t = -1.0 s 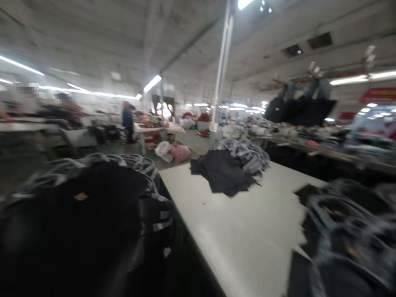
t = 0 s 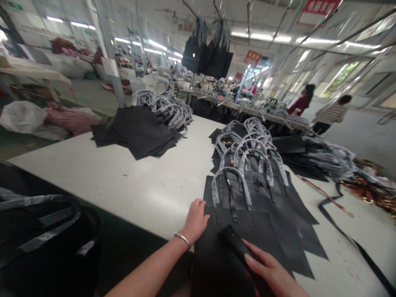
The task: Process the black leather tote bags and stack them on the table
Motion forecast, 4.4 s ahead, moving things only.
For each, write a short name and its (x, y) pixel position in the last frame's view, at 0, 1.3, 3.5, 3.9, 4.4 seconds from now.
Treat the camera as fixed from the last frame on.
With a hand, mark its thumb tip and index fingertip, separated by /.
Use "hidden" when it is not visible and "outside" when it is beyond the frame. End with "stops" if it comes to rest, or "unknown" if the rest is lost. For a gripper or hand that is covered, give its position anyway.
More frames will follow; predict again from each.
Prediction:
black handheld thread trimmer: (241, 252) (261, 226) hidden outside outside
black leather tote bag: (230, 256) (231, 244) (169, 204) (178, 180) (178, 180)
black leather tote bag: (278, 233) (278, 233) (278, 233) (278, 233) (268, 220)
left hand: (208, 214)/(210, 204) (230, 196)/(231, 194) (188, 173)/(185, 172) (247, 203)/(248, 195) (278, 228)/(279, 214)
right hand: (245, 251)/(240, 239) (257, 218)/(257, 213) unknown

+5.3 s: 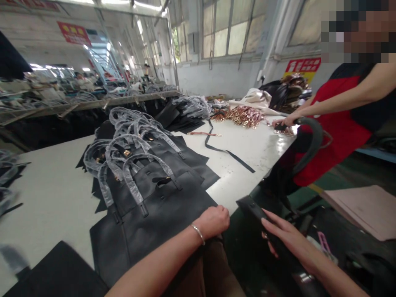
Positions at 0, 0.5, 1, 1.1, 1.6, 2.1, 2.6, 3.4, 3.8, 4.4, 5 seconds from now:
black handheld thread trimmer: (263, 221) (268, 223) (253, 237) (250, 235) (235, 197) (228, 188) (225, 186) (219, 172) (218, 177) (222, 184) (217, 180)
black leather tote bag: (155, 239) (166, 238) (164, 242) (163, 242) (160, 231) (164, 206) (165, 203) (161, 203) stops
left hand: (226, 219)/(224, 221) (229, 217)/(227, 218) (210, 205)/(214, 204) (211, 205)/(214, 204) (201, 186)/(204, 185) (202, 179)/(202, 181) (194, 173)/(198, 174) (190, 175)/(196, 174) stops
right hand: (260, 218)/(258, 208) (266, 221)/(262, 211) (249, 233)/(241, 224) (245, 229)/(238, 222) (225, 186)/(223, 185) (222, 180)/(221, 178) (218, 179)/(218, 177) (212, 166)/(212, 169) (211, 170)/(210, 173) (215, 176)/(215, 178) (210, 173)/(211, 175)

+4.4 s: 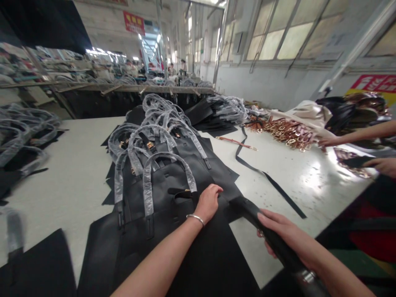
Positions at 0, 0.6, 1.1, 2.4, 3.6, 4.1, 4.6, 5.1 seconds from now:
black handheld thread trimmer: (265, 229) (255, 219) (259, 239) (248, 218) (212, 259) (196, 268) (164, 285) (138, 294)
black leather tote bag: (179, 256) (177, 254) (177, 258) (184, 264) outside (190, 293) (196, 284) (202, 274)
left hand: (217, 193)/(224, 193) (216, 192)/(224, 191) (191, 253)/(200, 230) (197, 261)/(205, 236) outside/(204, 280) outside/(215, 283) outside/(219, 284) outside/(219, 277)
right hand: (255, 213)/(252, 212) (247, 204)/(245, 205) (254, 223)/(249, 219) (236, 206)/(235, 199) (199, 251)/(205, 232) (182, 269)/(193, 243) (150, 285)/(161, 262) (121, 294)/(132, 274)

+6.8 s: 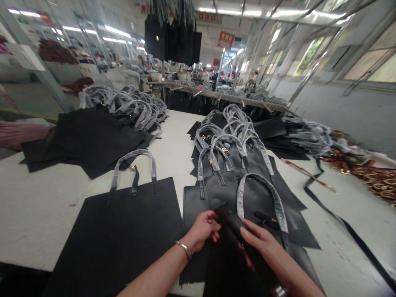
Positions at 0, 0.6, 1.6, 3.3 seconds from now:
black handheld thread trimmer: (244, 239) (244, 246) (269, 244) hidden
black leather tote bag: (257, 268) (258, 269) (237, 266) (243, 260)
left hand: (223, 226)/(221, 219) (220, 226)/(221, 222) (211, 214)/(212, 210) (266, 227)/(268, 216)
right hand: (242, 227)/(237, 216) (242, 234)/(236, 223) (266, 232)/(260, 217) unknown

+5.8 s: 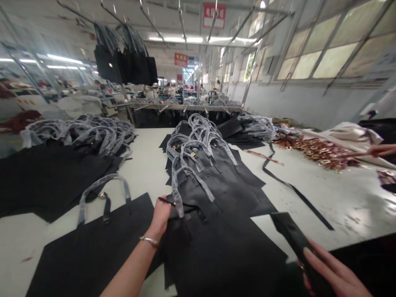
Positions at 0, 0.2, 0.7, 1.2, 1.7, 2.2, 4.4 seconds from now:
black handheld thread trimmer: (298, 246) (256, 242) (241, 231) (232, 227) (218, 224) (204, 252) (160, 252)
black leather tote bag: (99, 254) (99, 254) (99, 254) (99, 254) (99, 254) (99, 254) outside
black leather tote bag: (220, 256) (214, 261) (213, 252) (210, 251) (209, 247) (208, 248) (182, 249)
left hand: (174, 206)/(174, 198) (189, 224)/(192, 208) (218, 257)/(221, 239) (219, 258)/(220, 243) (218, 266)/(221, 258) (222, 290)/(224, 283) (120, 223)/(112, 229)
right hand: (302, 249)/(299, 238) (254, 236)/(252, 226) (232, 216)/(230, 213) (221, 214)/(222, 206) (207, 211)/(210, 205) (198, 248)/(196, 243) (155, 259)/(161, 236)

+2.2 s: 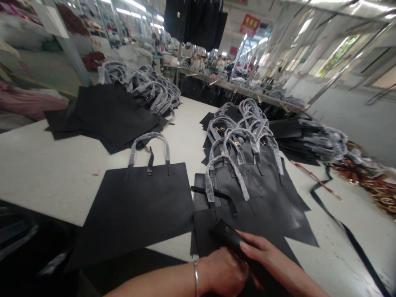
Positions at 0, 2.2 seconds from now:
black handheld thread trimmer: (241, 249) (206, 229)
black leather tote bag: (141, 208) (143, 239)
left hand: (241, 286)/(243, 280) (162, 180)/(156, 182)
right hand: (239, 243)/(229, 233) (206, 236)/(203, 213)

